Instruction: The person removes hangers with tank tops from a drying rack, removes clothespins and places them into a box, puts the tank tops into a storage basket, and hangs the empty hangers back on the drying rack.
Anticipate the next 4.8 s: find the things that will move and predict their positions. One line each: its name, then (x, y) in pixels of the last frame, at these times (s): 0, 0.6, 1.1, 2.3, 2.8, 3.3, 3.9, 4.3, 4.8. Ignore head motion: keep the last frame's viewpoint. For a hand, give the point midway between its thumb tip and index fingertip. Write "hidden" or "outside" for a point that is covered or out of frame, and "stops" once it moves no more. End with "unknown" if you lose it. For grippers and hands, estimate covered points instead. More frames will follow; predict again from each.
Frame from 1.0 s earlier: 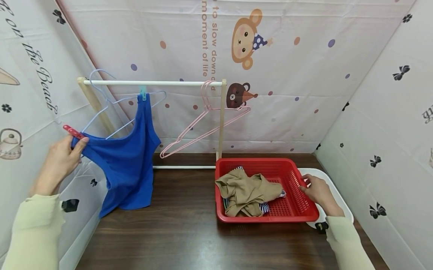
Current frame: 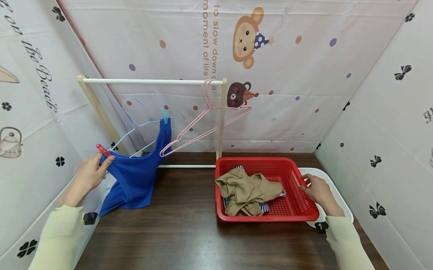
blue tank top: (135, 175) (139, 182) (143, 186) (152, 186) (159, 189) (164, 188) (188, 186) (206, 177) (224, 164)
light blue wire hanger: (137, 139) (149, 149) (154, 160) (163, 167) (176, 165) (183, 159) (206, 148) (229, 138) (248, 120)
teal clothespin: (165, 116) (175, 128) (180, 140) (190, 150) (203, 149) (211, 143) (240, 134) (265, 126) (287, 105)
red clothespin: (104, 151) (116, 163) (120, 171) (127, 181) (140, 177) (147, 169) (165, 157) (188, 145) (202, 126)
left hand: (108, 160) (121, 173) (125, 180) (131, 191) (145, 187) (152, 178) (171, 168) (192, 156) (209, 137)

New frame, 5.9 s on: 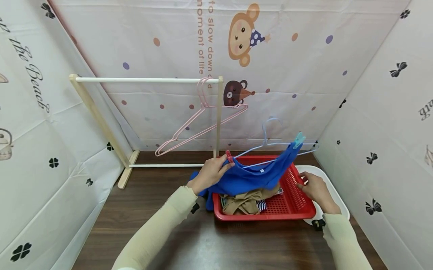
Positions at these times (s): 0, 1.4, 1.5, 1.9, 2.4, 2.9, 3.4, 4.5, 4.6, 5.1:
light blue wire hanger: (267, 151) (267, 173) stops
teal clothespin: (298, 140) (291, 168) (291, 168) (290, 167) (290, 169) (291, 168) (307, 157) (308, 186) (308, 186) hidden
red clothespin: (229, 157) (233, 176) stops
left hand: (232, 167) (234, 184) stops
right hand: (301, 183) (307, 168) (303, 166) (297, 164) (298, 168) (301, 167) (314, 157) (319, 184) (320, 181) (316, 159)

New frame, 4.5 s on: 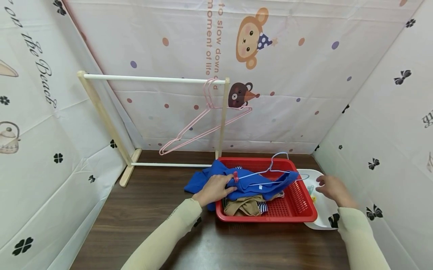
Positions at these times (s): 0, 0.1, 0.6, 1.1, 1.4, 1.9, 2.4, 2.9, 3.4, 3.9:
red clothespin: (235, 177) (236, 177) (236, 176) (236, 176) (236, 177) (236, 176) (236, 174) (237, 176) (239, 168) (268, 159)
right hand: (321, 187) (322, 185) (319, 162) (292, 157) (265, 164) (239, 174) (236, 178) (236, 179) (239, 170) (267, 159)

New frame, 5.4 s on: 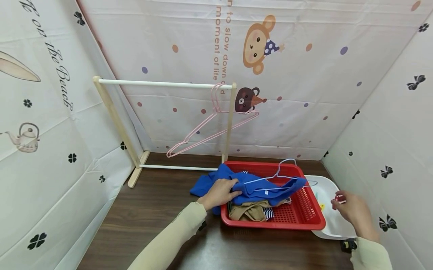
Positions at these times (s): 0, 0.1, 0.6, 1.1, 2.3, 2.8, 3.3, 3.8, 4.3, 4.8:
red clothespin: (339, 199) (338, 201) (333, 215) stops
right hand: (339, 200) (338, 203) (335, 198) (321, 189) (310, 181) (322, 182) (324, 185) (319, 188) (314, 184) (320, 184)

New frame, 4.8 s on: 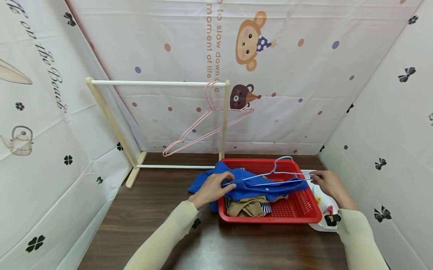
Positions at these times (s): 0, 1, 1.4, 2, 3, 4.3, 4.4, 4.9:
light blue wire hanger: (273, 176) (273, 175) (273, 176) (269, 175) (269, 176) (241, 160) (237, 160) (220, 152)
left hand: (237, 185) (219, 184) (214, 190) (215, 192) (228, 183) (202, 174) (198, 174) (177, 168)
right hand: (316, 178) (317, 179) (316, 179) (314, 180) (311, 181) (308, 190) stops

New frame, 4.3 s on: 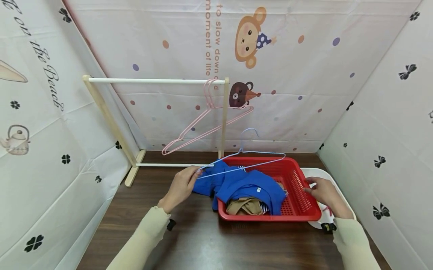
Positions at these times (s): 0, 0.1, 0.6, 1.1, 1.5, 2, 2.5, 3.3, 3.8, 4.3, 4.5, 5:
light blue wire hanger: (240, 159) (236, 158) (220, 150) (197, 141) (182, 136) (169, 132) (172, 129) (194, 115) (209, 109) (210, 114) stops
left hand: (202, 173) (198, 173) (176, 167) (154, 164) (141, 164) (132, 164) (135, 161) (160, 141) (172, 129) (178, 128) (181, 132) (218, 178)

